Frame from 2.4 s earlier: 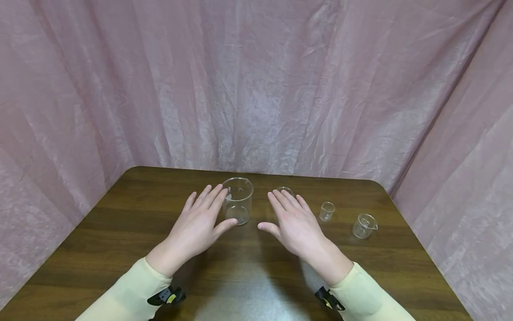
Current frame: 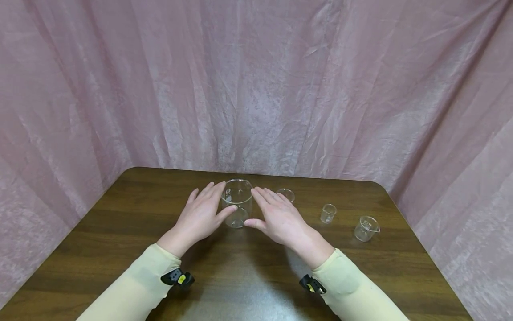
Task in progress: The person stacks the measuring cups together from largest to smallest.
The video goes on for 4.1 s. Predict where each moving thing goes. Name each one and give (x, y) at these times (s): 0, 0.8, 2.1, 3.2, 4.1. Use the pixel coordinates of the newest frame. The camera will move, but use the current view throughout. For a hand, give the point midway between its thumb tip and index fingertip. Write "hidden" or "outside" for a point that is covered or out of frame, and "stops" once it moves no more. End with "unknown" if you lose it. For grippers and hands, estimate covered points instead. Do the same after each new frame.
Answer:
large glass beaker: (237, 203) (239, 208) (244, 220) (245, 230) (247, 233)
right hand: (247, 205) (248, 211) (256, 229) (261, 224) (264, 231)

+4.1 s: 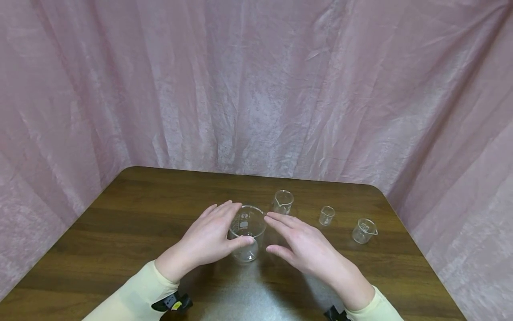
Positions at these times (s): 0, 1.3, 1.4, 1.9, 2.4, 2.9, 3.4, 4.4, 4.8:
right hand: (264, 232) (266, 237) (267, 237) (276, 220) (284, 207) (284, 199) (283, 197) stops

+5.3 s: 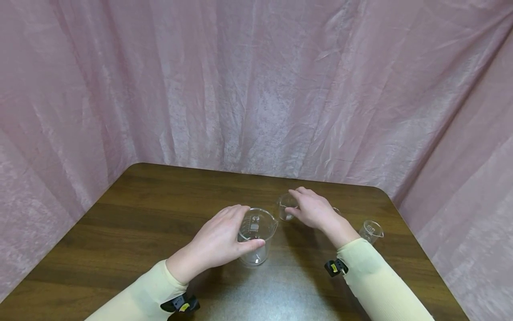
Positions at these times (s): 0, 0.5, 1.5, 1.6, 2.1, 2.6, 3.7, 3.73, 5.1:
medium glass beaker: (288, 207) (287, 209) (287, 212) (287, 212) (290, 210) (292, 207) (294, 201) (294, 201) (271, 208)
right hand: (285, 199) (285, 204) (285, 207) (285, 206) (287, 205) (289, 203) (292, 198) (291, 198) (267, 205)

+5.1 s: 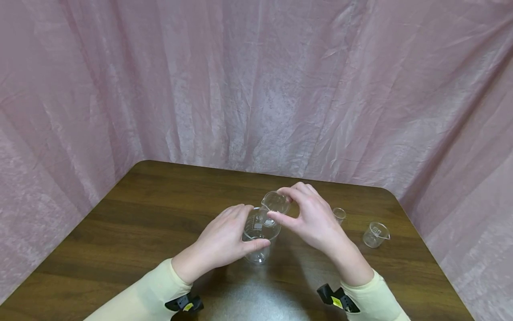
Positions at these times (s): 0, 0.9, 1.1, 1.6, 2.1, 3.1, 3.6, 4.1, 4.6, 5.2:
medium glass beaker: (275, 208) (267, 218) (267, 219) (265, 222) (264, 225) (261, 228) (261, 231) (258, 234) stops
right hand: (271, 205) (264, 213) (263, 214) (261, 218) (260, 219) (255, 221) (256, 225) (256, 227) stops

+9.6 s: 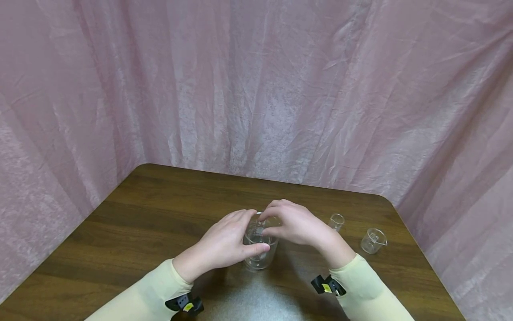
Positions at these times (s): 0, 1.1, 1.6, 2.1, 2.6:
right hand: (259, 227) (275, 215) (283, 211) (293, 210) (305, 208)

